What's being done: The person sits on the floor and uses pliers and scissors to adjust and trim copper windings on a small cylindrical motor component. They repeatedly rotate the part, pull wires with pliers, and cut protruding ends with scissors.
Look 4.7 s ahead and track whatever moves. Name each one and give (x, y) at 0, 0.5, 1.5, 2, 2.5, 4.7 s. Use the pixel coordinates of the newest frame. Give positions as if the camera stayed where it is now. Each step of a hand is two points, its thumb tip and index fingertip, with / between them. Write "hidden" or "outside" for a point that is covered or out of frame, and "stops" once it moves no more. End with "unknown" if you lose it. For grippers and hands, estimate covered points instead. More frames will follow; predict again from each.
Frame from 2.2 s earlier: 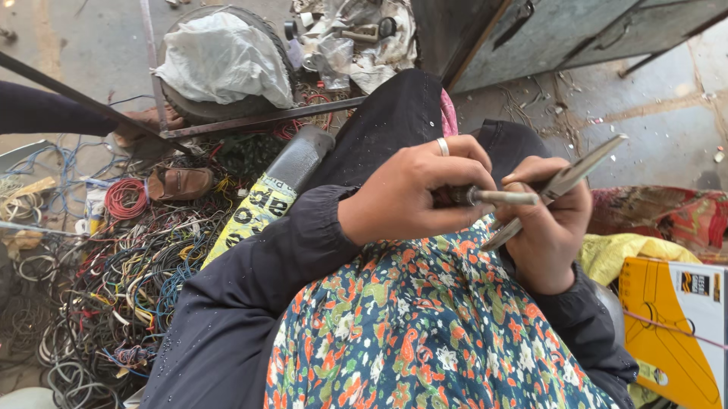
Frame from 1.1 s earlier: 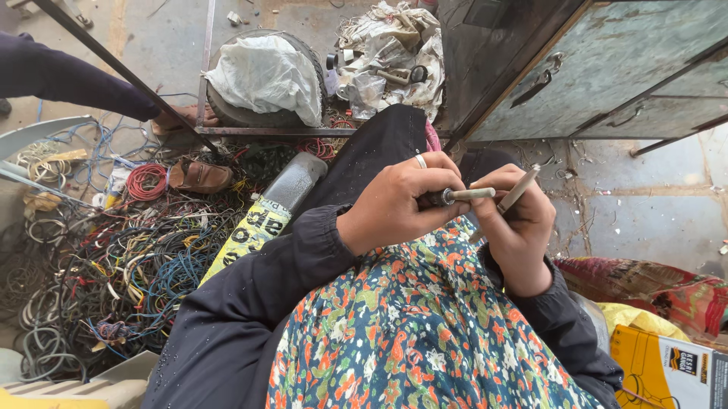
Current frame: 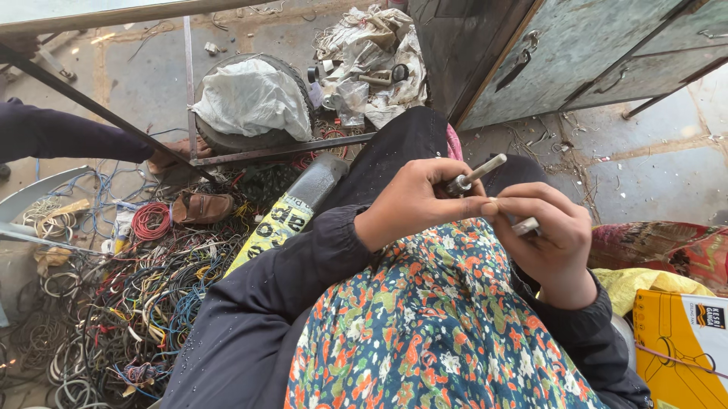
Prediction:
copper-wound motor armature: (455, 187) (459, 185) (426, 169) (412, 170) (415, 174) (356, 127)
metal needle-nose pliers: (524, 226) (550, 225) (498, 192) (485, 191) (488, 202) outside
left hand: (490, 208)/(479, 205) (490, 205)/(494, 203) (452, 172)/(463, 172) (439, 177)/(446, 178) (441, 177)/(445, 183) (352, 102)/(361, 107)
right hand: (490, 207)/(498, 203) (498, 212)/(512, 210) (463, 177)/(474, 172) (452, 183)/(457, 165) (453, 187)/(461, 180) outside

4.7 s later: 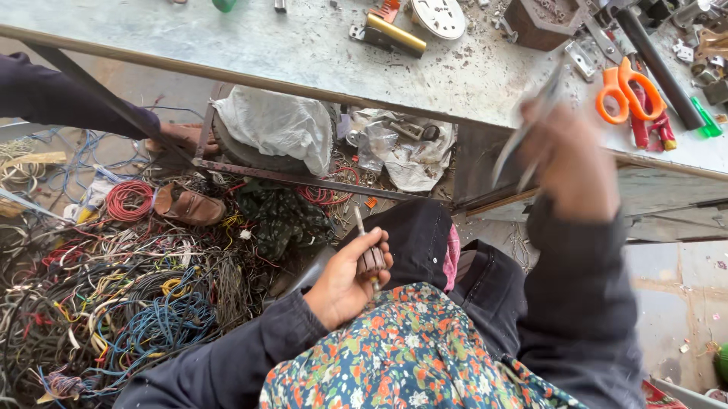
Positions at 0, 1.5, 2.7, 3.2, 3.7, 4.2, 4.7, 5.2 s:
copper-wound motor armature: (371, 260) (428, 329) (417, 358) (424, 367) (396, 381) (344, 379) (348, 369) (419, 396)
metal needle-nose pliers: (535, 117) outside outside outside outside outside outside outside
left hand: (374, 233)/(381, 240) (415, 303)/(449, 298) (402, 343)/(434, 313) (404, 346)/(446, 328) (367, 338)/(403, 396) (316, 337)/(357, 388) (311, 354)/(357, 367) (388, 380)/(424, 393)
right hand: (536, 127)/(522, 117) outside/(470, 405) outside outside outside outside outside outside

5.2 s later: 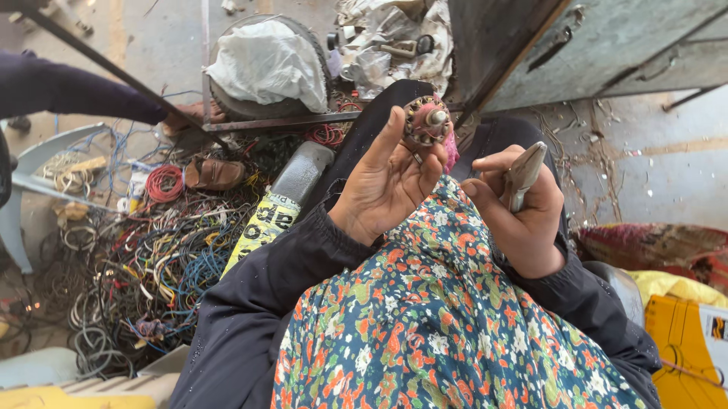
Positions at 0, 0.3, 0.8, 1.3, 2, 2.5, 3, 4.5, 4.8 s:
copper-wound motor armature: (427, 120) (461, 148) (518, 166) (524, 198) (545, 219) (519, 212) (481, 201) (453, 194) (461, 170)
metal needle-nose pliers: (522, 176) (543, 189) (583, 204) (607, 253) (653, 272) (593, 245) (547, 219) (488, 193) (514, 187)
left hand: (393, 110)/(431, 117) (443, 156)/(473, 128) (495, 181)/(536, 129) (528, 182)/(564, 149) (544, 218)/(584, 173) (525, 220)/(566, 172) (479, 230)/(523, 143) (458, 218)/(493, 125) (477, 184)/(503, 102)
right hand: (467, 186)/(481, 165) (476, 196)/(507, 167) (527, 198)/(547, 190) (549, 233)/(573, 226) (577, 245)/(604, 237) (541, 224)/(560, 217) (497, 214)/(518, 194) (470, 198)/(476, 188) (474, 203)/(489, 191)

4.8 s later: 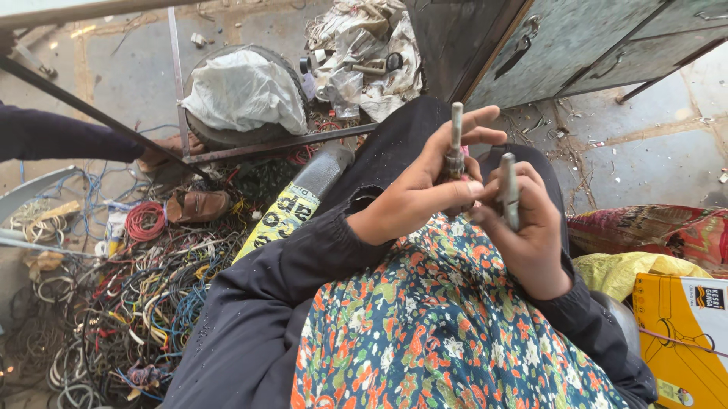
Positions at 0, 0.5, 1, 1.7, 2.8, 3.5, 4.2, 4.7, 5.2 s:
copper-wound motor armature: (457, 180) (493, 188) (551, 207) (467, 141) (314, 158) (301, 178) (305, 194) (294, 196) (296, 194)
metal needle-nose pliers: (510, 191) (540, 189) (627, 220) (523, 200) (384, 226) (377, 234) (371, 237) stops
left hand: (476, 192)/(492, 112) (493, 189)/(523, 139) (539, 239)/(578, 144) (439, 136)/(476, 94) (268, 154)/(328, 115) (247, 162)/(322, 118) (275, 159)/(328, 139) (236, 167)/(315, 138) (236, 159)/(304, 170)
right hand: (472, 210)/(486, 197) (483, 216)/(515, 193) (549, 239)/(573, 217) (500, 215)/(480, 191) (383, 248)/(348, 231) (376, 254)/(342, 230) (367, 256)/(335, 227) (366, 255)/(343, 245) (366, 255)/(345, 245)

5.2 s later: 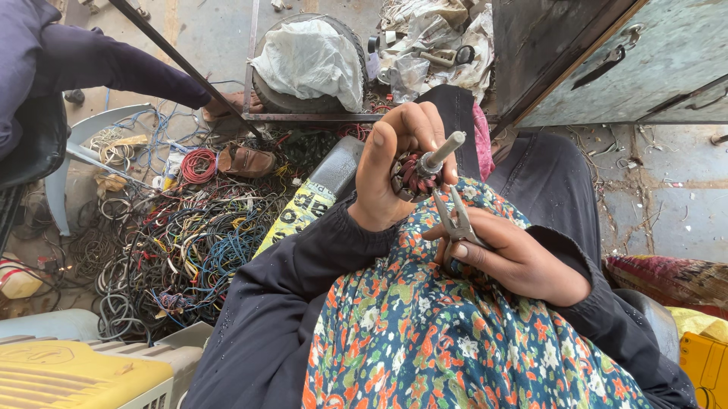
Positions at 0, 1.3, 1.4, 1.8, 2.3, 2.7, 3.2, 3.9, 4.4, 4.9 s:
copper-wound motor armature: (416, 175) (440, 124) (446, 126) (439, 117) (449, 120) (454, 119) (449, 118) (448, 124) (449, 129) (458, 129)
metal needle-nose pliers: (460, 232) (455, 218) (455, 217) (458, 216) stops
left hand: (372, 129)/(426, 153) (444, 119)/(439, 92) (448, 119)/(449, 90) (431, 102)/(446, 96) (427, 99)/(453, 99) (422, 98)/(463, 86) (418, 94)/(463, 87) (416, 96)/(461, 90) (418, 97)/(462, 95) (429, 97)/(472, 98)
right hand: (456, 250)/(432, 235) (454, 234)/(426, 224) (454, 234)/(426, 223) (455, 231)/(427, 222) (458, 229)/(429, 221) (459, 229)/(431, 220) (460, 230)/(430, 220) (460, 230)/(431, 219) stops

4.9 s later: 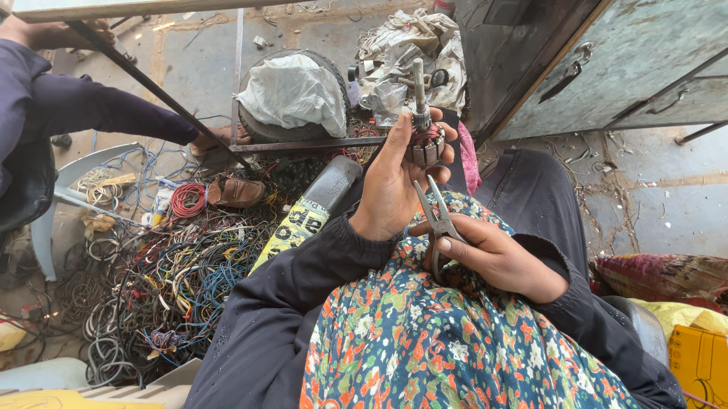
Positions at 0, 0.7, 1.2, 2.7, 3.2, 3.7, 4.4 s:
copper-wound motor armature: (427, 144) (461, 145) (487, 149) (474, 149) (433, 149) (407, 165) (413, 173)
metal needle-nose pliers: (440, 226) (465, 228) (482, 233) (470, 231) (455, 222) (441, 221) (442, 230)
left hand: (397, 117)/(438, 115) (435, 116)/(475, 117) (462, 119)/(503, 124) (449, 118)/(488, 122) (402, 119)/(446, 120) (376, 130)/(423, 139) (405, 141)/(431, 164)
right hand: (442, 241)/(416, 231) (466, 245)/(438, 231) (482, 248)/(453, 234) (470, 246)/(444, 231) (453, 237)/(424, 229) (441, 237)/(412, 232) (443, 247)/(412, 232)

